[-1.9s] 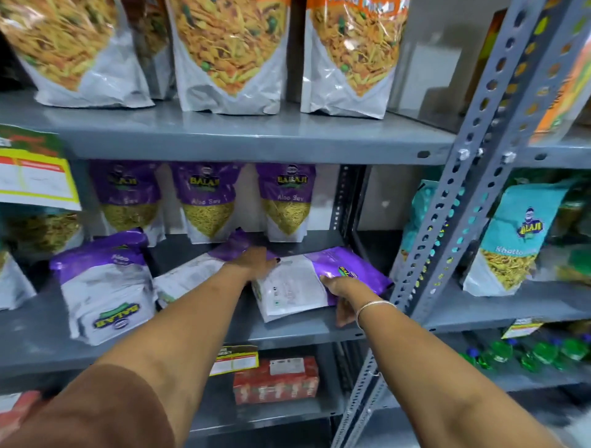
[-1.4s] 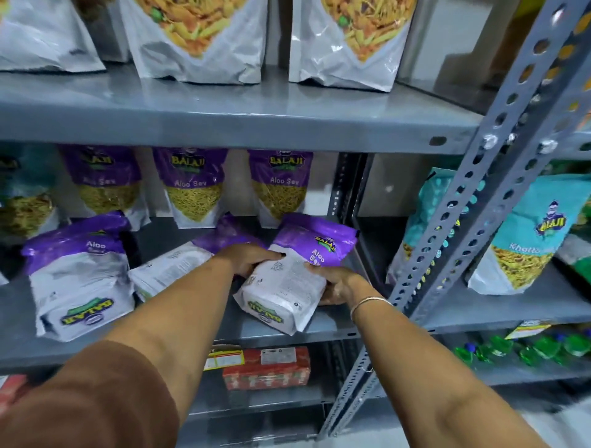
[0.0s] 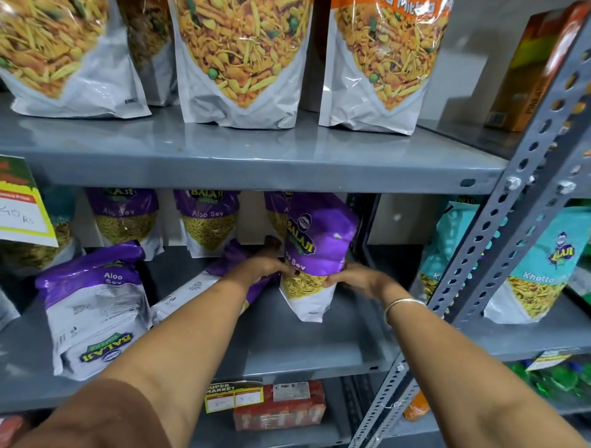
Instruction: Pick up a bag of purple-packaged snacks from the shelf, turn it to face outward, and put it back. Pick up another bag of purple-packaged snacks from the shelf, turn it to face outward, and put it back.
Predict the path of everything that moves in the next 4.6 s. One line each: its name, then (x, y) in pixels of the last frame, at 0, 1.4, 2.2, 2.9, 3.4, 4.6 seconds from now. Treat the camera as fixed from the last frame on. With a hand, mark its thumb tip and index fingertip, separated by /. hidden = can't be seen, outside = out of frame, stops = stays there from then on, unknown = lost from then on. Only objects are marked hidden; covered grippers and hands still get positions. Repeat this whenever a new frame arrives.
purple Aloo Sev snack bag: (314, 256) (345, 280) (356, 279) stops
purple Aloo Sev snack bag: (199, 286) (199, 286) (215, 301) (221, 263) (215, 260) (216, 257)
left hand: (297, 276)/(281, 250) (335, 318)/(316, 292) (201, 287)/(188, 288) (203, 280)/(202, 272) (192, 296)/(204, 270) (203, 284)/(207, 259)
right hand: (323, 289)/(313, 269) (344, 312)/(353, 281) (248, 313)/(264, 333) (230, 281)/(235, 263) (233, 264)/(240, 260) (217, 286)/(233, 258)

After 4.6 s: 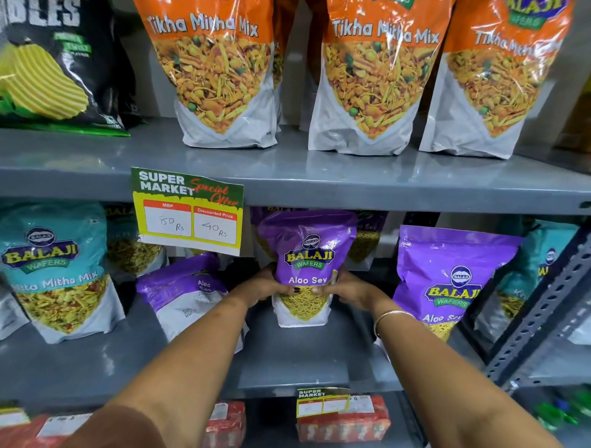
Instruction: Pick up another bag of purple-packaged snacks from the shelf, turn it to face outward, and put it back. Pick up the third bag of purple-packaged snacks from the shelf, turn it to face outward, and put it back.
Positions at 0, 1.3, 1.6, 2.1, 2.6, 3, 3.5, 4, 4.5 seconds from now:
purple Aloo Sev snack bag: (306, 268) (319, 306) stops
purple Aloo Sev snack bag: (187, 297) (187, 297) (202, 309) (203, 312) (212, 270) (213, 271) (211, 279) (212, 276) (212, 285)
left hand: (296, 293)/(293, 269) (284, 337)/(267, 314) (205, 312)/(194, 308) (185, 323)/(177, 333) (183, 307)/(171, 280) (183, 323)/(181, 292) (179, 323)/(173, 310) (190, 322)/(187, 284) (196, 325)/(194, 290)
right hand: (308, 295)/(314, 269) (340, 353)/(343, 347) (263, 347)/(289, 379) (209, 315)/(209, 320) (185, 314)/(195, 303) (207, 303)/(236, 294) (193, 320)/(205, 295) (216, 308)/(227, 284) (202, 317)/(214, 299)

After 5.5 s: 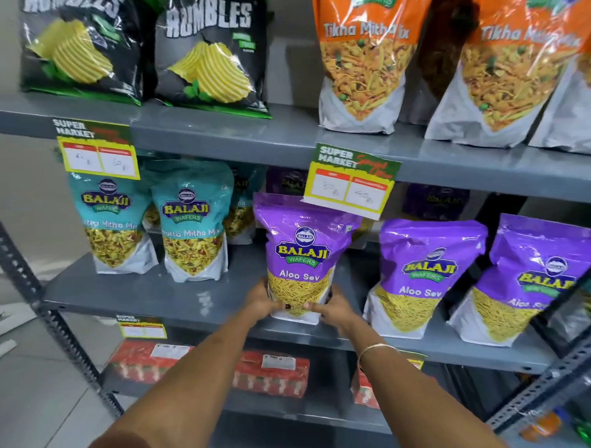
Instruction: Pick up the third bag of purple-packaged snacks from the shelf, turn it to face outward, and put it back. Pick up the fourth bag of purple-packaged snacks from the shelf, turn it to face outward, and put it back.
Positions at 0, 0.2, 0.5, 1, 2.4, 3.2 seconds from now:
purple Aloo Sev snack bag: (526, 282) (526, 282) (526, 282) (526, 282) (526, 282) (495, 276)
purple Aloo Sev snack bag: (301, 259) (281, 253) (270, 249) (264, 253) stops
left hand: (288, 307)/(274, 284) (272, 301)/(257, 277) (254, 302)/(237, 280) (349, 317)/(339, 313) (446, 331)/(433, 335) (475, 320)/(452, 298)
right hand: (298, 309)/(317, 289) (280, 300)/(298, 284) (275, 299)/(292, 281) (373, 340)/(390, 345) (504, 348)/(516, 350) (485, 327)/(485, 302)

